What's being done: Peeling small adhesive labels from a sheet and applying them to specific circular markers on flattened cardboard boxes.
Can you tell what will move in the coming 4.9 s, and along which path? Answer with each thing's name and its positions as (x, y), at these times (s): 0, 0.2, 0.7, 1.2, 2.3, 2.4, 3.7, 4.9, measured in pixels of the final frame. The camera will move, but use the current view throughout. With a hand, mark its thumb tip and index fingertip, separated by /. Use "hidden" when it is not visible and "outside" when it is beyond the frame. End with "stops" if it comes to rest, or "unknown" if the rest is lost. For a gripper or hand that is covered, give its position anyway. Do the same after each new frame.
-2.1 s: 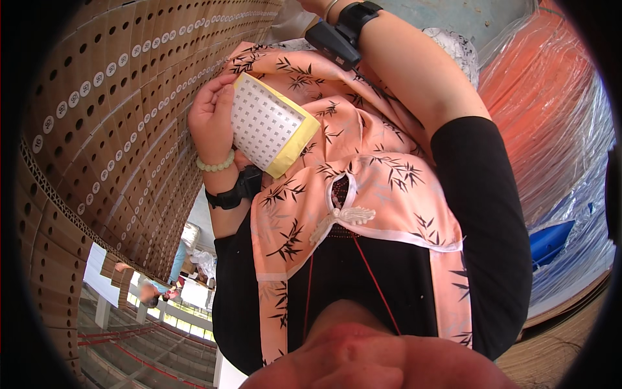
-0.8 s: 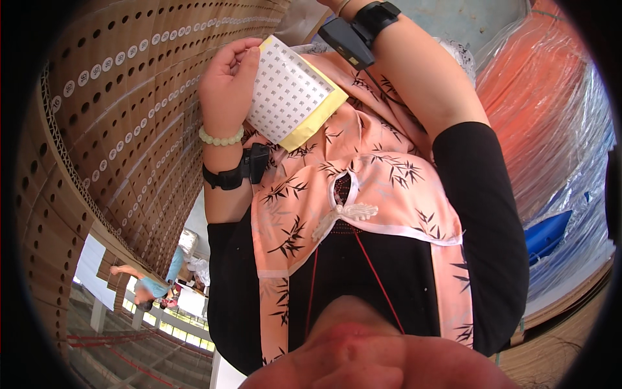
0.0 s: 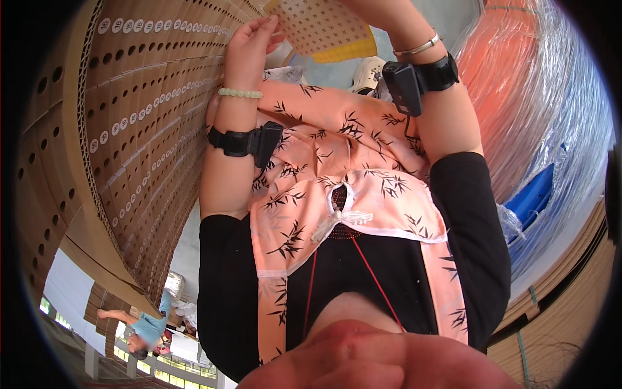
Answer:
white label sheet with yellow backing: (321, 23) (325, 23) (306, 35) (298, 36) (313, 52) (317, 52) (302, 38) (313, 45)
left hand: (272, 19)/(274, 20) (277, 19)/(281, 22) (269, 13)/(284, 9) (266, 17)/(286, 15) (277, 26)/(263, 14) (273, 24)/(260, 12) (253, 16)/(257, 3) (279, 23)/(279, 20)
right hand: outside outside (325, 1)/outside (337, 28)/outside (318, 24)/(317, 13) (319, 23)/(318, 12) outside (305, 2)/outside

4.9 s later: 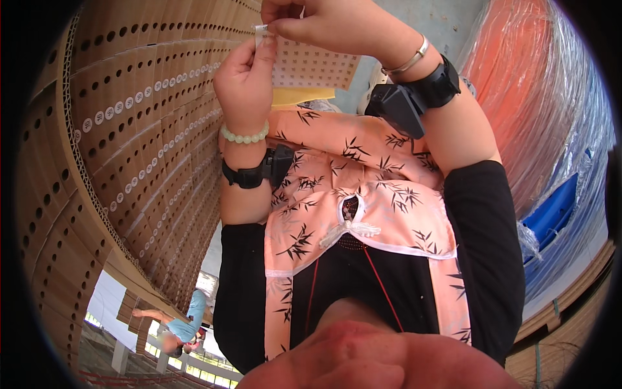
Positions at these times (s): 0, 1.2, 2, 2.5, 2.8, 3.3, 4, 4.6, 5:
white label sheet with yellow backing: (307, 64) (312, 82) (310, 84) (313, 88) (303, 88) (308, 102) (286, 132) stops
strip of small round labels: hidden hidden hidden (265, 37) (249, 34) (265, 41) (259, 35) (252, 37) hidden
left hand: (269, 44)/(270, 39) (267, 46)/(258, 36) (265, 44)/(257, 37) (269, 47)/(264, 42) (253, 45)/(246, 37) (259, 70)/(248, 57) (239, 107)/(228, 93) stops
right hand: (285, 22)/(281, 16) (282, 28)/(279, 21) (279, 31)/(278, 25) (276, 31)/(275, 25) (264, 29)/(265, 27) (281, 34)/(284, 35) (263, 29)/(268, 30) (259, 32)/(261, 33) (259, 32)/(262, 33)

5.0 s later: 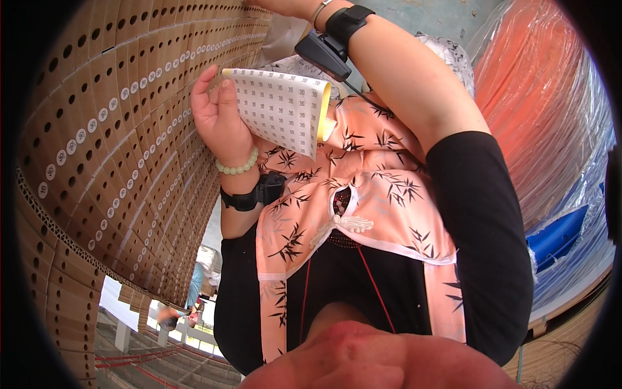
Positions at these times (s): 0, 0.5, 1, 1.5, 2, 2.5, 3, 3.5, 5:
white label sheet with yellow backing: (282, 106) (284, 106) (292, 105) (281, 87) (270, 60) (277, 62) (291, 69) (293, 69) (285, 81)
left hand: (225, 83)/(213, 68) (226, 83)/(215, 67) (230, 82)/(221, 66) (225, 74)/(206, 61) (216, 49)/(213, 41) (222, 43)/(219, 37) (236, 36)/(232, 31) (239, 37)/(237, 33) (230, 61)/(225, 53)
right hand: outside outside outside outside (252, 29)/(249, 22) (242, 20)/(239, 17) (245, 19)/(243, 11) (241, 26)/(240, 16) outside/(248, 3)

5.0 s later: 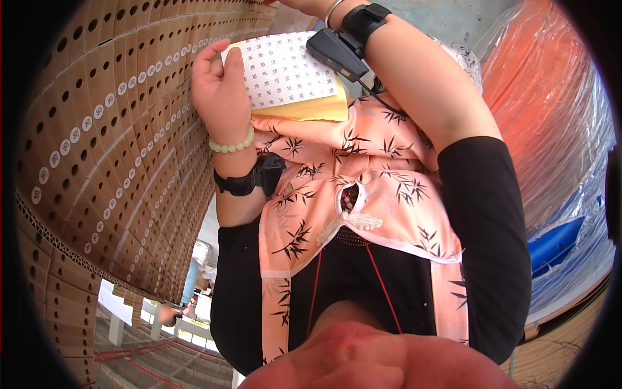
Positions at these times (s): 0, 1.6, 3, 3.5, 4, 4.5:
white label sheet with yellow backing: (288, 76) (287, 78) (276, 68) (283, 71) (287, 76) (290, 76)
left hand: (232, 53)/(226, 45) (235, 52)/(231, 43) (231, 51)/(231, 46) (247, 50)/(244, 47) (228, 47)/(228, 38) (240, 49)/(237, 43)
right hand: outside outside (250, 35)/(248, 27) (253, 37)/(248, 30) (241, 41)/(238, 32) (245, 44)/(244, 33)

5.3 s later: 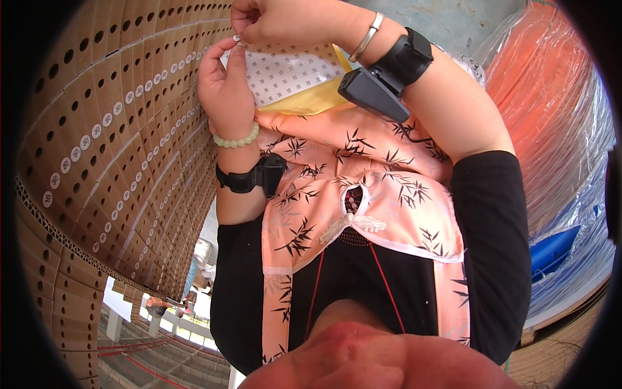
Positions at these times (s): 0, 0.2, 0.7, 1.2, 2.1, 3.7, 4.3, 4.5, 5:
white label sheet with yellow backing: (294, 74) (293, 74) (292, 65) (293, 68) (292, 66) (299, 69) (306, 68) (307, 62) (303, 60)
left hand: (236, 49)/(233, 41) (237, 48)/(234, 39) (242, 47)/(240, 37) (250, 47)/(246, 37) (250, 46)/(247, 37) (259, 47)/(256, 36) (263, 45)/(259, 35) (257, 43)/(250, 32) (253, 42)/(245, 35)
right hand: (252, 29)/(255, 27) (250, 28)/(253, 27) outside outside outside outside outside outside (296, 21)/(285, 16)

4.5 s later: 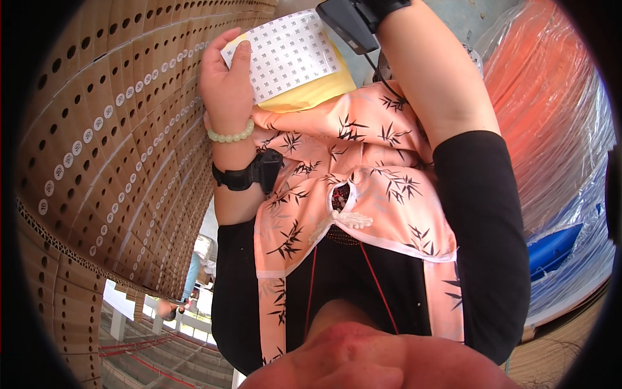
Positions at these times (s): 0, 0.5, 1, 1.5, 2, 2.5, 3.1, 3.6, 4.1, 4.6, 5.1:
white label sheet with yellow backing: (293, 60) (288, 58) (287, 63) (284, 63) (284, 68) (286, 66) (284, 67) (283, 58) (282, 58) (281, 60) (276, 62)
right hand: outside (277, 21)/(267, 16) (260, 23)/(263, 20) (260, 24)/(255, 21) (246, 32)/(245, 25) (250, 21)/(246, 20) (249, 23)/(250, 27) outside outside outside outside

